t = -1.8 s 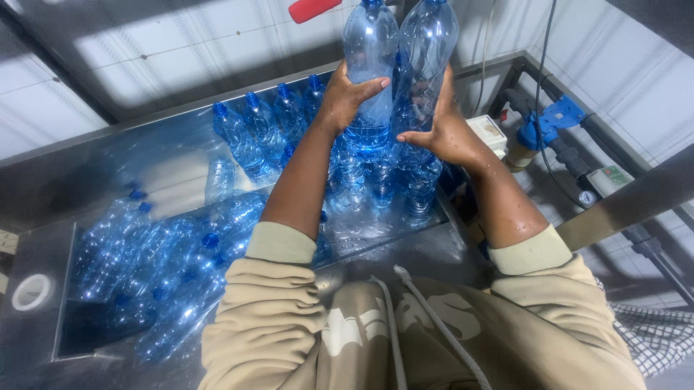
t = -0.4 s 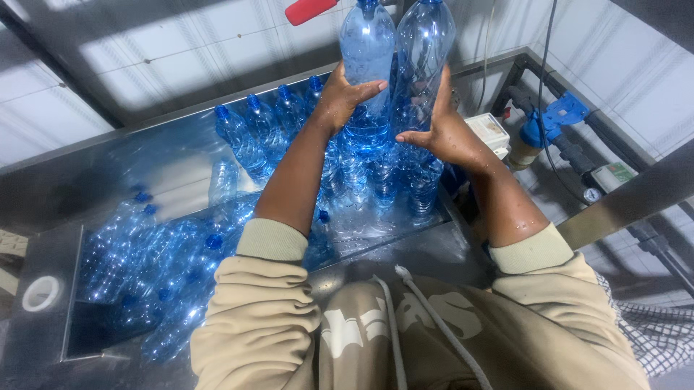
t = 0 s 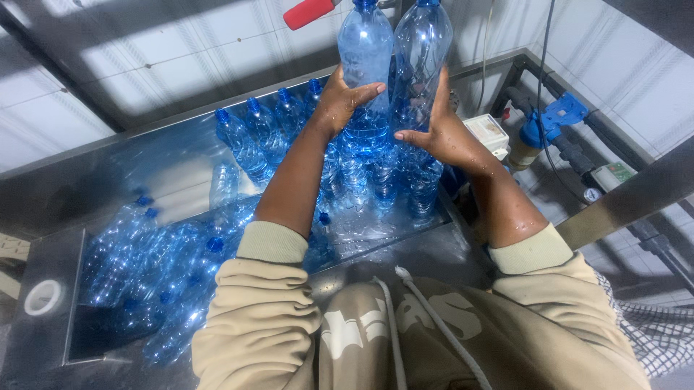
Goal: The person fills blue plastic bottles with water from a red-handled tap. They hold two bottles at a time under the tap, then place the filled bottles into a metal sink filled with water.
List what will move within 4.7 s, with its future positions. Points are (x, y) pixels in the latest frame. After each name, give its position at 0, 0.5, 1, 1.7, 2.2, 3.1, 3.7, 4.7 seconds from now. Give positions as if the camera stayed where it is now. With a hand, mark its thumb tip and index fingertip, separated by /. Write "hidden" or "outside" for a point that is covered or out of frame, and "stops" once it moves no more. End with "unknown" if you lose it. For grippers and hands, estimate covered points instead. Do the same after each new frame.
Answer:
blue plastic bottle: (365, 74) (366, 72) (354, 79) (339, 77) (285, 91) (254, 162) (261, 174) (271, 179)
blue plastic bottle: (420, 71) (421, 67) (413, 67) (408, 71) (387, 76) (385, 96) (381, 108) (377, 86)
blue plastic bottle: (224, 186) (224, 186) (224, 186) (224, 186) (224, 186) (224, 186) (224, 186) (194, 145)
left hand: (394, 84)/(368, 54) (393, 86)/(364, 57) (381, 103)/(348, 66) (362, 105)/(325, 70) (321, 118)/(281, 82) (286, 174)/(265, 157) (297, 191)/(266, 162) (199, 154)/(180, 153)
right hand: (393, 140)/(443, 65) (403, 125)/(450, 67) (417, 112)/(434, 52) (412, 120)/(430, 60) (374, 120)/(411, 60) (364, 121)/(416, 76) (367, 121)/(402, 73) (357, 147)/(388, 101)

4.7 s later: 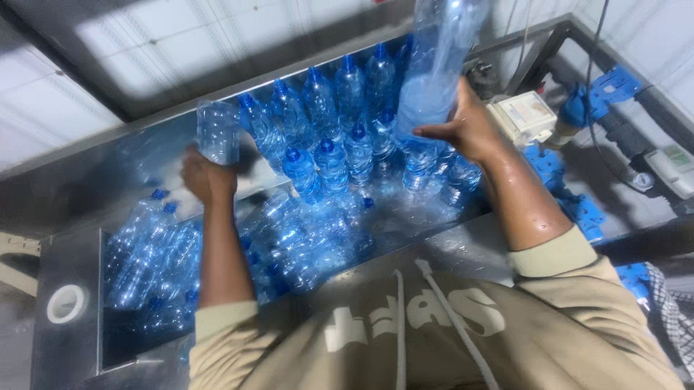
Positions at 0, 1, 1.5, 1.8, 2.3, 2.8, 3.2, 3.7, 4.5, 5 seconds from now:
blue plastic bottle: (437, 65) (458, 56) (457, 54) (461, 57) (461, 59) (457, 58) (458, 55) (465, 60) (467, 48) (404, 54)
blue plastic bottle: (218, 134) (507, 48) (488, 40) (492, 40) (494, 43) (485, 45) (484, 48) (489, 49) (499, 36) (460, 39)
left hand: (224, 144)/(203, 144) (489, 56)/(431, 30) (473, 56)/(423, 40) (472, 55)/(423, 29) (476, 55)/(419, 28) (471, 63)/(413, 32) (468, 69)/(414, 30) (477, 71)/(424, 29) (478, 70)/(421, 33) (402, 98)/(361, 59)
right hand: (413, 138)/(445, 82) (472, 131)/(453, 82) (454, 126)/(497, 61) (458, 129)/(501, 59) (459, 131)/(503, 60) (453, 132)/(498, 64) (452, 133)/(495, 64) (453, 131)/(500, 57) (486, 104)/(532, 32) (454, 104)/(485, 31)

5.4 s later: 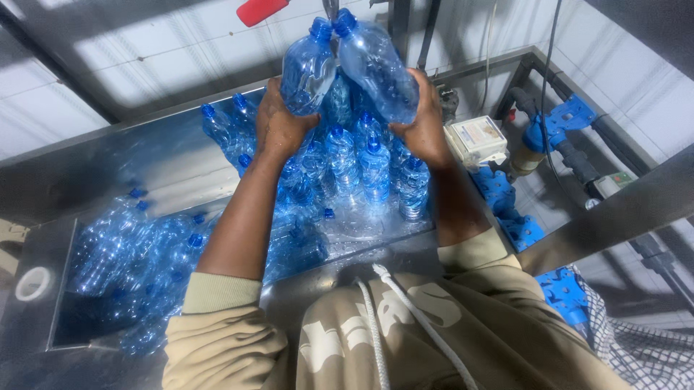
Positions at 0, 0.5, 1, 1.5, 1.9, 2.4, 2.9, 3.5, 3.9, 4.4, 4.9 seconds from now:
blue plastic bottle: (308, 76) (302, 103) (364, 209) (391, 200) (385, 204) stops
blue plastic bottle: (377, 69) (368, 71) (348, 97) (350, 96) (348, 94) (344, 86) (325, 71) (339, 78) (338, 84) stops
blue plastic bottle: (296, 226) (296, 226) (296, 226) (296, 226) (289, 226) (288, 182) (350, 116) (390, 78) stops
left hand: (323, 116)/(290, 82) (319, 142)/(287, 111) (358, 190)/(365, 184) (414, 218)/(385, 179) (331, 221)/(316, 197) (304, 204)/(288, 157) (329, 103)/(295, 37) (370, 74)/(329, 48) (371, 72)/(334, 46) (368, 70)/(329, 42) (367, 72)/(328, 44)
right hand: (386, 129)/(409, 66) (365, 126)/(390, 68) (333, 145)/(365, 90) (338, 147)/(353, 90) (336, 145)/(357, 94) (335, 145)/(370, 93) (364, 180)/(343, 117) (378, 136)/(393, 98) (376, 137)/(408, 80) stops

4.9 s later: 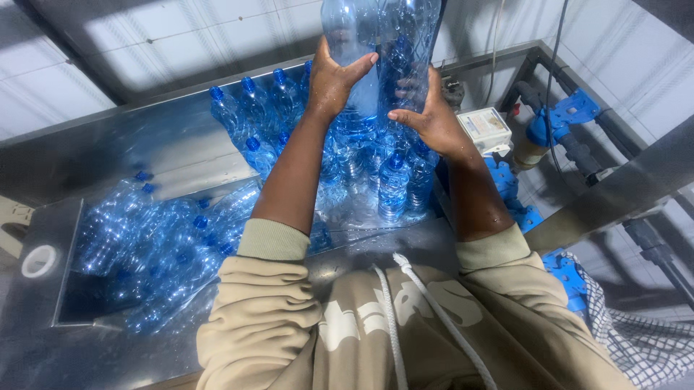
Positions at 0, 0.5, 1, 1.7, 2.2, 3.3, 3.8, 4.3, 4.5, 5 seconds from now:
blue plastic bottle: (352, 63) (351, 63) (351, 64) (354, 63) (355, 64) (325, 56) (335, 51) (332, 148) (350, 164) (354, 165)
blue plastic bottle: (409, 56) (406, 57) (407, 56) (409, 55) (411, 57) (387, 39) (402, 43) (362, 67) (360, 58) (355, 60)
left hand: (384, 50)/(344, 24) (384, 50)/(345, 23) (387, 50)/(345, 19) (387, 50)/(344, 18) (387, 52)/(347, 21) (352, 86)/(309, 49) (357, 87)/(317, 51) (357, 165)/(329, 150) (378, 173)/(344, 151) (376, 181)/(339, 150)
right hand: (386, 117)/(420, 63) (387, 117)/(419, 64) (385, 118)/(418, 62) (386, 118)/(424, 64) (386, 120)/(419, 62) (388, 99)/(412, 36) (401, 106)/(421, 48) (348, 123)/(382, 74) (357, 127)/(368, 86) (352, 133)/(366, 87)

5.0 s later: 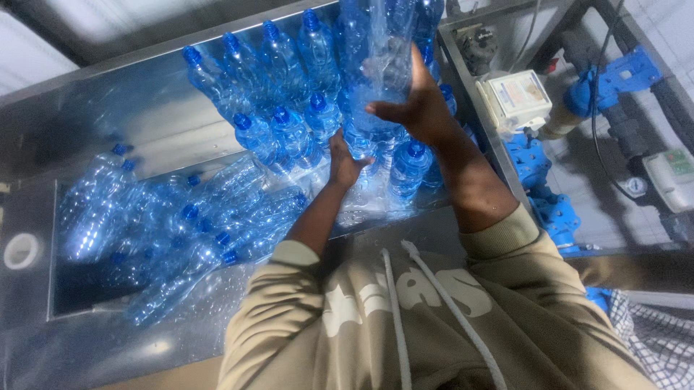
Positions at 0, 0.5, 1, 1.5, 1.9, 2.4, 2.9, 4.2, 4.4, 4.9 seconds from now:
blue plastic bottle: (378, 60) (374, 51) (371, 40) (366, 15) (366, 22) (365, 18) (363, 16) (361, 21) stops
blue plastic bottle: hidden (248, 198) (287, 76) (439, 36) (430, 45) (444, 11) (442, 12) (437, 17) stops
left hand: (383, 156)/(340, 117) (291, 215)/(282, 174) (350, 181)/(386, 187) (406, 150)/(443, 126) (414, 25)/outside (412, 19)/outside (407, 17)/outside (410, 21)/outside (412, 21)/outside (413, 20)/outside
right hand: (359, 116)/(377, 51) (347, 128)/(387, 33) (376, 77)/(385, 46) (440, 110)/(402, 94) (428, 117)/(394, 73) (416, 83)/(456, 34) (404, 101)/(462, 19) stops

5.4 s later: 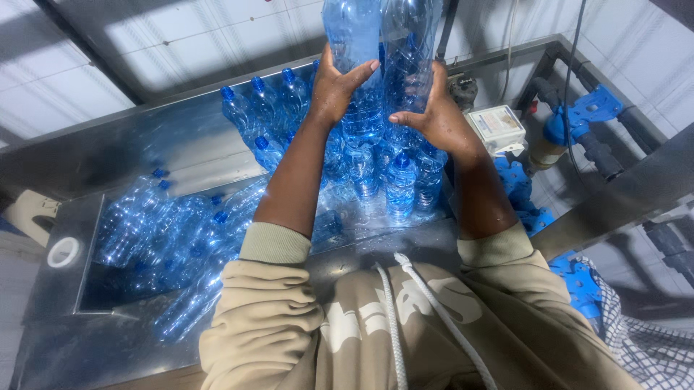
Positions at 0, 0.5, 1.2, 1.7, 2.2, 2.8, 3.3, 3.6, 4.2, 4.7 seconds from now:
blue plastic bottle: (356, 63) (356, 64) (341, 68) (333, 60) (330, 156) (378, 192) (375, 198) stops
blue plastic bottle: (410, 58) (410, 59) (406, 44) (397, 51) (366, 66) (369, 91) (368, 98) (362, 91) (356, 58) (351, 69)
blue plastic bottle: hidden hidden (303, 231) (303, 231) (303, 231) (303, 231) (290, 240) (292, 235) (324, 97) (368, 92)
left hand: (387, 58)/(351, 28) (388, 57)/(350, 26) (374, 81)/(331, 45) (354, 91)/(315, 53) (353, 176)/(328, 153) (357, 178)/(364, 175) (319, 236)/(316, 202) (329, 239)/(326, 203) (379, 160)/(399, 156) (385, 69)/(313, 15)
right hand: (388, 122)/(432, 63) (388, 122)/(430, 61) (414, 98)/(437, 31) (405, 110)/(427, 56) (352, 113)/(392, 47) (353, 124)/(394, 67) (344, 119)/(391, 65) (329, 128)/(380, 87) (403, 124)/(379, 103) (381, 145)/(371, 113)

